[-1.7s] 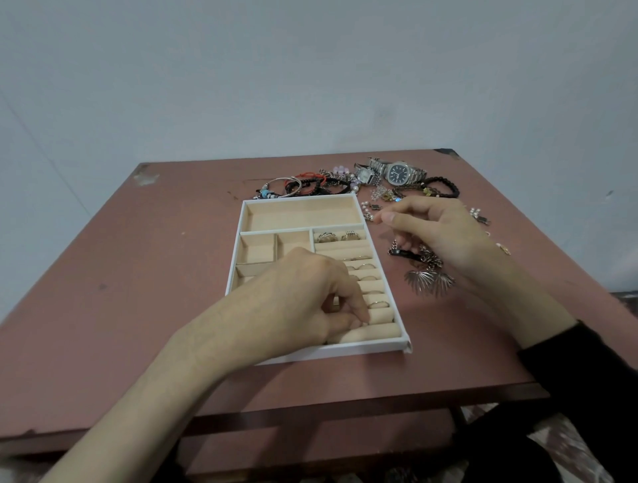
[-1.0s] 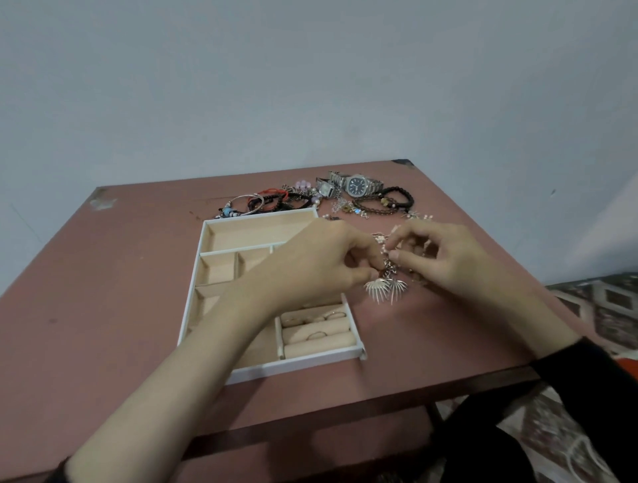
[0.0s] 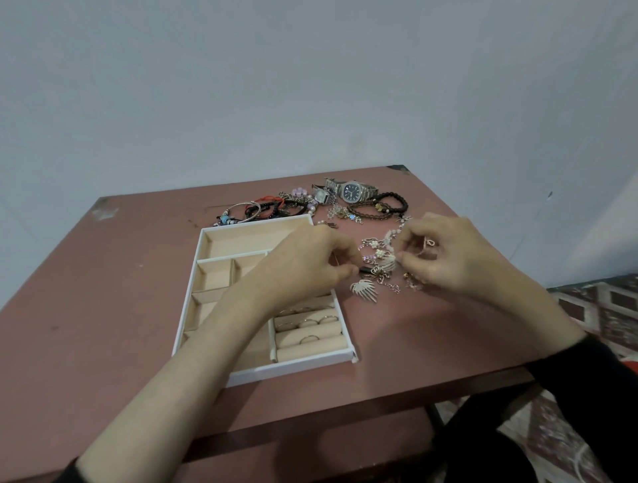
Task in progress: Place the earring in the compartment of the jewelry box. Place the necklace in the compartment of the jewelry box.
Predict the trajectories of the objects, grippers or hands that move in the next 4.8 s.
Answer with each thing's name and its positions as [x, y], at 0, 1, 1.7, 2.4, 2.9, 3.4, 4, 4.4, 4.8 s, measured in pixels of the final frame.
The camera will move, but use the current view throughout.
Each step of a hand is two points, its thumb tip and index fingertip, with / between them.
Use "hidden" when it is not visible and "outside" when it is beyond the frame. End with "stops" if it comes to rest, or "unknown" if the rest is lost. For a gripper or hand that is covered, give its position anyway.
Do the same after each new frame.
silver fan-shaped earring: [364, 290] [367, 286] [312, 250] [226, 266] [216, 280] stops
silver fan-shaped earring: [390, 260] [378, 236] [356, 217] [259, 222] [252, 231] [212, 273] [216, 280] stops
left hand: [356, 269]/[361, 266] [366, 278]/[364, 264] [310, 238]/[312, 243] [215, 256]/[219, 259] [211, 264]/[219, 265] [183, 240]/[194, 241] [183, 239]/[196, 240] [198, 243]/[210, 244] [323, 241]/[330, 239]
right hand: [397, 258]/[396, 259] [380, 225]/[381, 229] [356, 208]/[355, 210] [259, 211]/[257, 214] [253, 219]/[248, 223] [219, 255]/[215, 266] [212, 261]/[213, 266] [288, 219]/[289, 224] [371, 225]/[365, 227]

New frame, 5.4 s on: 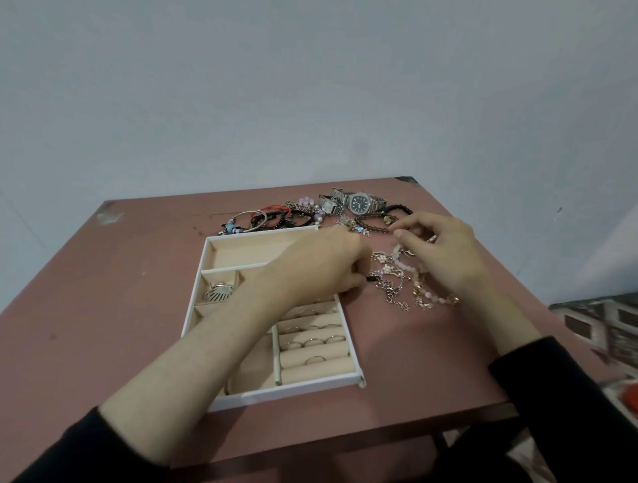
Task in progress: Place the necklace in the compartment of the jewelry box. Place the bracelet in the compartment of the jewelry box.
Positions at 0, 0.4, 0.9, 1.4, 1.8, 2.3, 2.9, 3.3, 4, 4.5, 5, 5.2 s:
silver chain with black bar: [380, 281] [363, 230] [360, 171] [284, 181] [243, 189] [251, 243] [252, 278] [255, 289] stops
dark gold link chain: [341, 282] [341, 282] [345, 269] [349, 274] [321, 208] [270, 186] [251, 199] [248, 212] [244, 268] [239, 284] [249, 285] [252, 285]
left hand: [365, 277]/[365, 273] [370, 211]/[365, 208] [356, 153]/[356, 153] [288, 151]/[290, 154] [247, 158]/[245, 161] [248, 213]/[249, 213] [248, 263]/[251, 263] [247, 267]/[258, 265] [200, 247]/[213, 240] stops
right hand: [397, 230]/[388, 230] [401, 239]/[400, 252] [334, 277]/[335, 268] [346, 261]/[351, 261] [323, 190]/[322, 180] [277, 163]/[267, 151] [266, 178]/[248, 165] [261, 187]/[239, 174] [250, 252]/[224, 248] [237, 285]/[218, 286] [258, 275]/[237, 281] [275, 262]/[261, 265]

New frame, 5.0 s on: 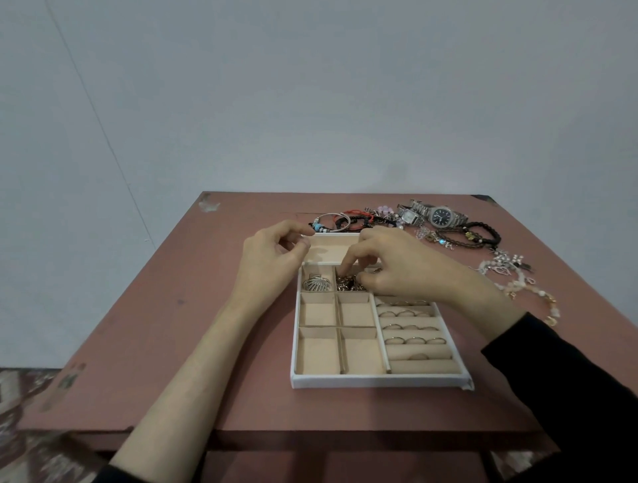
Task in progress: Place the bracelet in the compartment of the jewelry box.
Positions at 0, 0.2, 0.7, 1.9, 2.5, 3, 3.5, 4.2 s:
pearl flower hoop earring: [466, 271] [466, 271] [466, 271] [449, 254] [408, 260] [320, 292] [312, 313] [315, 315]
beaded hoop earring: [482, 292] [482, 292] [482, 292] [474, 276] [467, 256] [379, 251] [328, 281] [319, 312]
left hand: [304, 239]/[316, 233] [306, 239]/[319, 233] [416, 251]/[426, 249] [450, 233]/[453, 238] [416, 233]/[415, 238] [323, 274]/[327, 280] [323, 299]/[328, 305] [292, 265]/[306, 255]
right hand: [357, 273]/[337, 275] [376, 262]/[362, 264] [504, 257]/[487, 258] [465, 278]/[460, 269] [468, 245]/[466, 249] [379, 238]/[375, 241] [339, 264]/[336, 270] [308, 296]/[300, 294]

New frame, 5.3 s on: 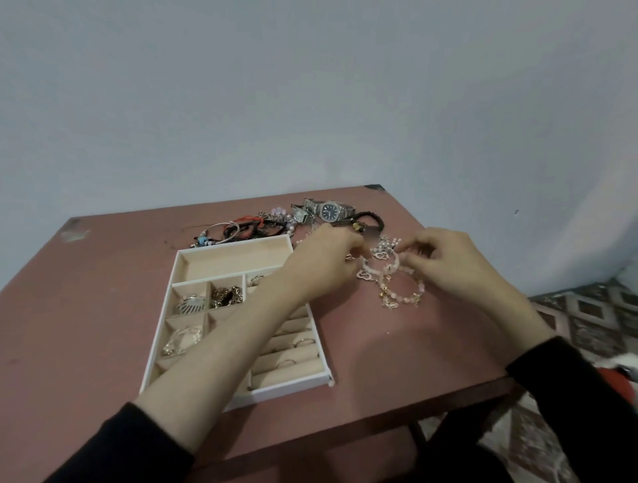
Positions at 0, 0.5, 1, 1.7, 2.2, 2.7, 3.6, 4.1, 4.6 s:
white bead bracelet: [380, 262] [378, 262] [359, 228] [311, 232] [219, 275] [151, 344] [190, 332] [176, 336] [185, 335]
silver heart earring: [352, 258] [352, 258] [352, 258] [345, 260] [273, 249] [208, 286] [215, 278] stops
left hand: [363, 257]/[369, 254] [370, 265]/[368, 255] [364, 203]/[362, 205] [316, 203]/[315, 208] [223, 242]/[224, 242] [158, 304]/[167, 302] [197, 328]/[207, 320] [159, 343]/[158, 317] [226, 325]/[217, 312]
right hand: [400, 255]/[394, 254] [396, 251]/[387, 249] [398, 244]/[388, 240] [350, 261]/[354, 265] [272, 246]/[272, 248] [205, 283]/[204, 286] [213, 276]/[210, 280] stops

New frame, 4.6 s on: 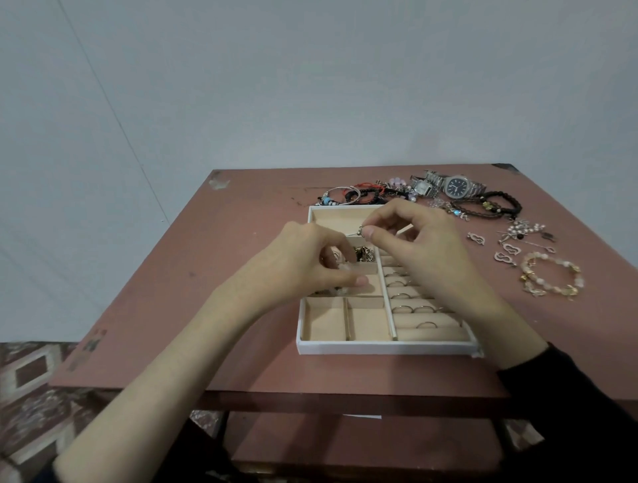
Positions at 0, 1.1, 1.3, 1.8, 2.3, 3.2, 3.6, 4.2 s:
silver heart earring: [360, 232] [357, 278] stops
silver heart earring: [477, 239] [477, 239] [477, 239] [477, 239] [477, 239] [475, 240] [459, 222] [368, 280]
silver heart earring: [503, 258] [503, 258] [503, 258] [503, 258] [503, 258] [509, 249] [507, 209] [393, 231]
left hand: [370, 277]/[358, 264] [332, 290]/[341, 290] [334, 288]/[343, 284] [331, 277]/[334, 268] [387, 235]/[388, 234] [483, 242]/[490, 231] [465, 227]/[470, 223] [369, 272]/[379, 267]
right hand: [364, 230]/[363, 231] [351, 263]/[343, 267] [363, 253]/[360, 257] [392, 245]/[387, 251] [463, 215]/[457, 216] [503, 259]/[505, 254] [507, 206]/[507, 204] [396, 227]/[395, 225]

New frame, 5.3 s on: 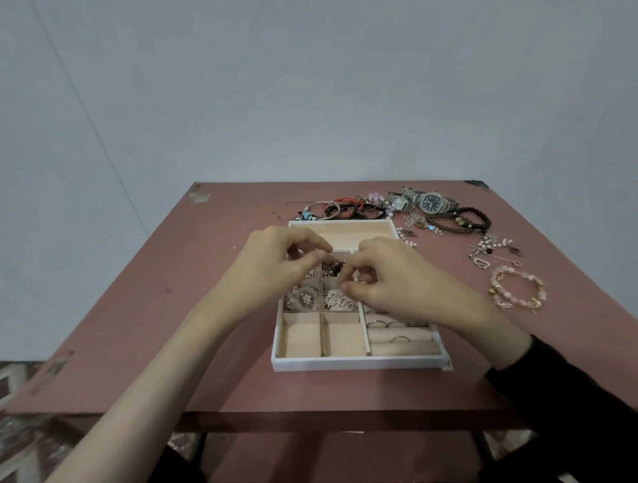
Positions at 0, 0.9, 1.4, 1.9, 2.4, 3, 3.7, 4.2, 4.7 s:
silver heart earring: [480, 262] [482, 258] [484, 258] [461, 244] [428, 220] [351, 295] [336, 303] hidden hidden
long silver earring with black bead: [503, 258] [503, 258] [503, 258] [481, 247] [471, 205] [380, 228] [336, 249] [296, 335] [301, 340]
left hand: [327, 252]/[336, 251] [484, 264]/[487, 256] [479, 262]/[479, 252] [458, 250]/[456, 244] [421, 223]/[419, 224] [351, 289]/[355, 285] [287, 229]/[296, 217] [286, 228]/[295, 214] [291, 230]/[300, 217]
right hand: [336, 279]/[336, 286] [507, 234]/[498, 232] [504, 239]/[494, 236] [479, 249]/[487, 255] [467, 191]/[468, 193] [380, 223]/[382, 226] [338, 245]/[342, 247] [295, 325]/[299, 324] [303, 310]/[297, 309]

